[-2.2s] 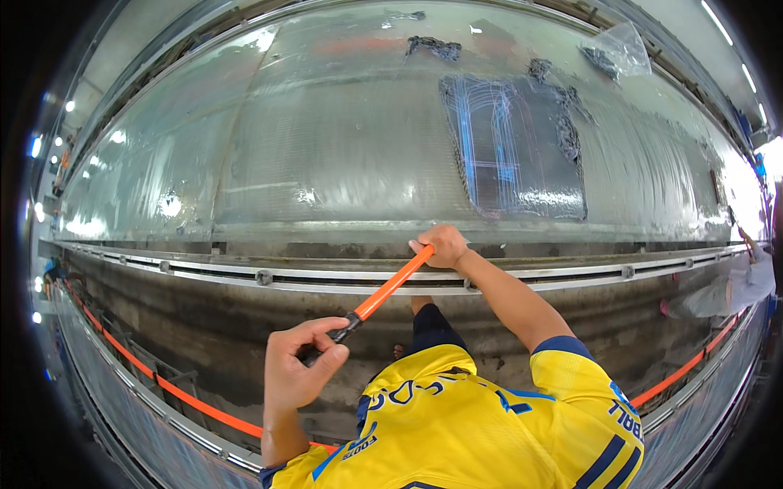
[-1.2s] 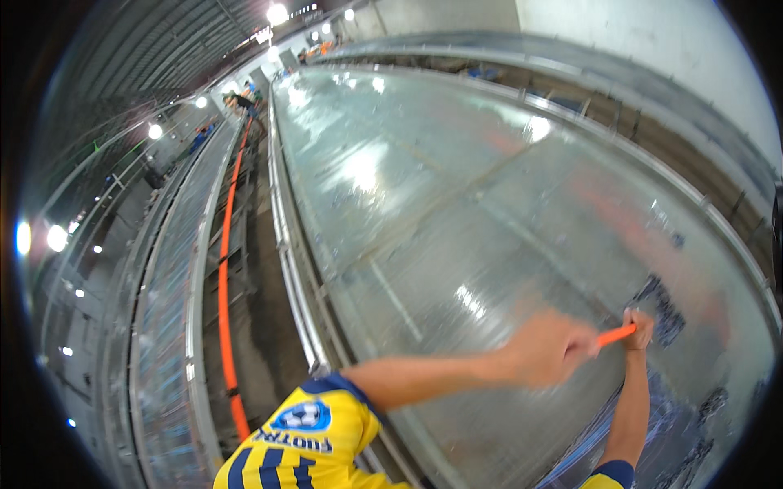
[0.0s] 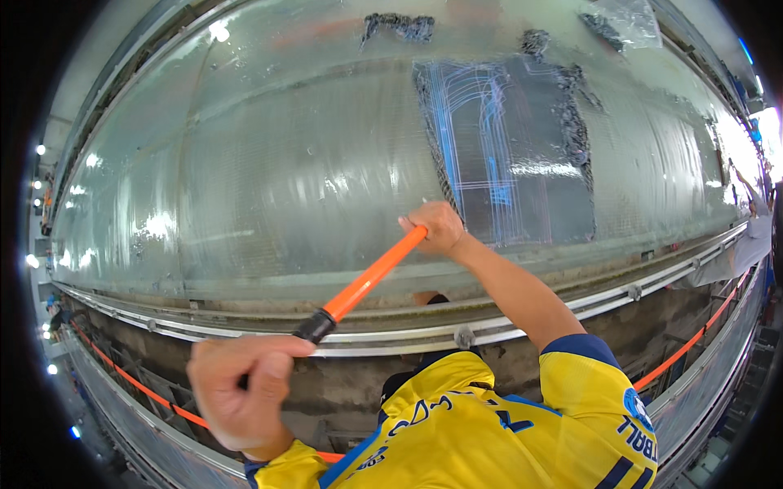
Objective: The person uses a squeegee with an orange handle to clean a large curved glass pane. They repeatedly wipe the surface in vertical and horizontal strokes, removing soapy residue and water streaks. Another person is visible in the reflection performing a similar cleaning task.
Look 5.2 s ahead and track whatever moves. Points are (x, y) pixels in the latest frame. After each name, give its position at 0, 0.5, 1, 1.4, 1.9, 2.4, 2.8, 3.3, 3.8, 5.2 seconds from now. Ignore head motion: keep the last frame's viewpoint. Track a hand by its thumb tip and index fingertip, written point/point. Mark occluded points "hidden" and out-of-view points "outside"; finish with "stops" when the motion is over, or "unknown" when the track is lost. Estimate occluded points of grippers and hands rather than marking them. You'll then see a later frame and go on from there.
orange-handled scraper: (361, 285) (318, 74) (320, 225) (400, 372) (372, 239) (349, 45) (349, 236) (435, 350) (354, 126) (430, 298)
left hand: (290, 346)/(300, 347) (256, 24)/(270, 36) (246, 278)/(259, 286) (352, 461)/(355, 453) (218, 267)/(251, 297) (298, 11)/(301, 18) (262, 292)/(281, 308) (408, 444)/(410, 444) (213, 40)/(230, 78) (342, 370)/(359, 394)
right hand: (407, 220)/(427, 228) (369, 71)/(382, 77) (360, 168)/(375, 170) (421, 295)/(442, 297) (411, 198)/(430, 207) (388, 53)/(397, 57) (377, 177)/(392, 181) (450, 268)/(468, 273) (401, 125)/(416, 134) (446, 229)/(468, 241)

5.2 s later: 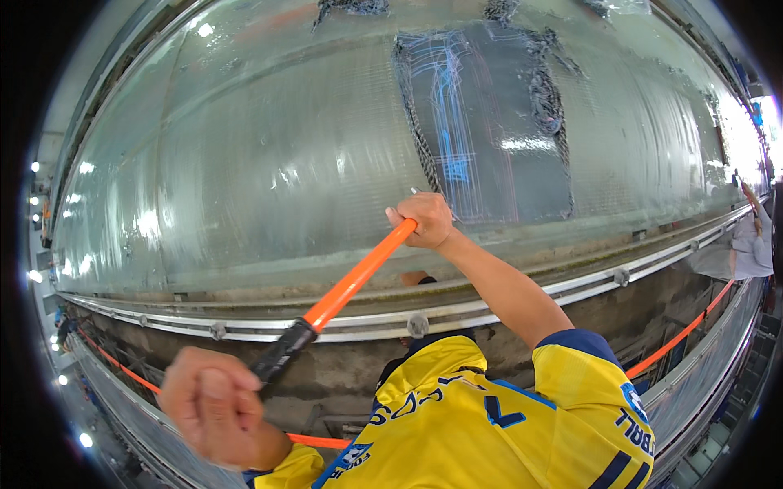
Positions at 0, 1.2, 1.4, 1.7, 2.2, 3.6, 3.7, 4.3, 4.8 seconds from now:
orange-handled scraper: (347, 286) (299, 283) (372, 339) (403, 363) (373, 279) (270, 246) (253, 235) (216, 272) (211, 270)
left hand: (205, 357)/(241, 382) (286, 377)/(282, 367) (353, 437)/(354, 424) (381, 458)/(387, 451) (330, 380)/(336, 359) (316, 332)/(289, 322) (301, 315)/(276, 309) (267, 318)/(245, 320) (257, 310)/(254, 312)
right hand: (391, 209)/(416, 220) (316, 201)/(337, 201) (366, 277)/(393, 276) (405, 284)/(430, 279) (393, 199)/(419, 202) (467, 73)/(491, 46) (446, 25)/(464, 3) (332, 157)/(322, 132) (459, 107)/(471, 79)

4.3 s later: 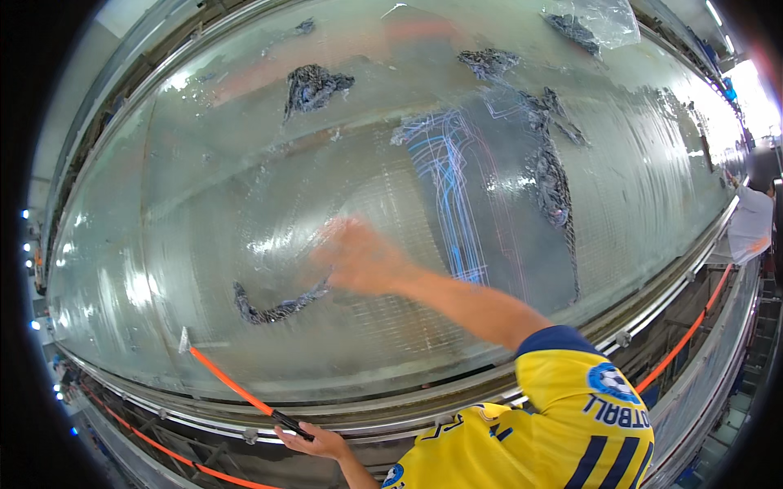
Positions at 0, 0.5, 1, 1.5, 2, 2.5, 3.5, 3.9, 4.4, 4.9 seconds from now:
orange-handled scraper: (236, 388) (231, 387) (301, 409) (290, 397) (304, 382) (398, 420) (423, 429) (332, 243) (354, 352) (467, 457)
wide crumpled strip of dark film: (553, 186) (553, 186) (553, 186) (558, 166) (536, 190) (607, 212) stops
left hand: (297, 426)/(276, 429) (286, 419)/(282, 420) (365, 473)/(347, 465) (356, 454)/(344, 446) (363, 438)/(351, 430) (400, 485)/(386, 471) outside (300, 324)/(292, 304) (336, 450)/(329, 438) outside
right hand: (338, 279)/(322, 249) (465, 205)/(476, 171) (536, 292)/(559, 261) (533, 203)/(534, 184) (559, 213)/(551, 200) (488, 327)/(486, 310) (412, 327)/(442, 330) (354, 162)/(370, 165) (358, 264)/(381, 263) (441, 367)/(465, 366)

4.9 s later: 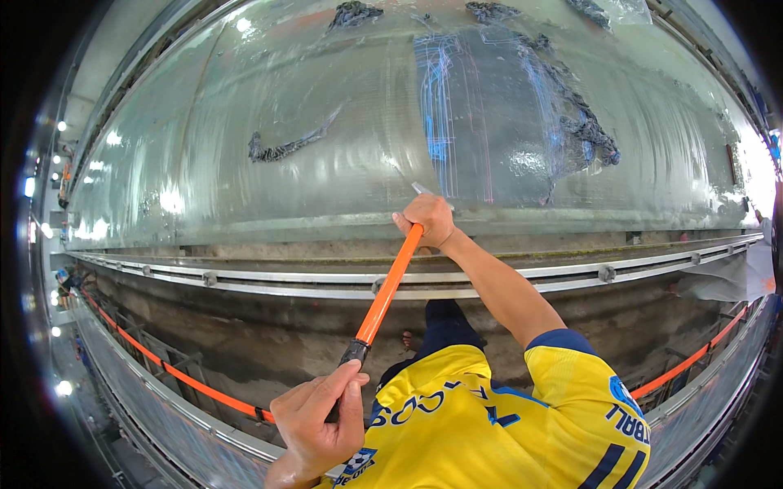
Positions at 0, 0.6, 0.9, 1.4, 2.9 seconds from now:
orange-handled scraper: (384, 297) (336, 79) (374, 30) (367, 266) (334, 187)
left hand: (348, 385)/(354, 365) (278, 43)/(290, 42) (332, 14)/(340, 14) (320, 342)/(323, 322) (273, 227)/(277, 212)
right hand: (394, 217)/(418, 225) (372, 72)/(388, 82) (383, 29)/(390, 34) (391, 197)/(411, 207) (367, 144)/(384, 151)

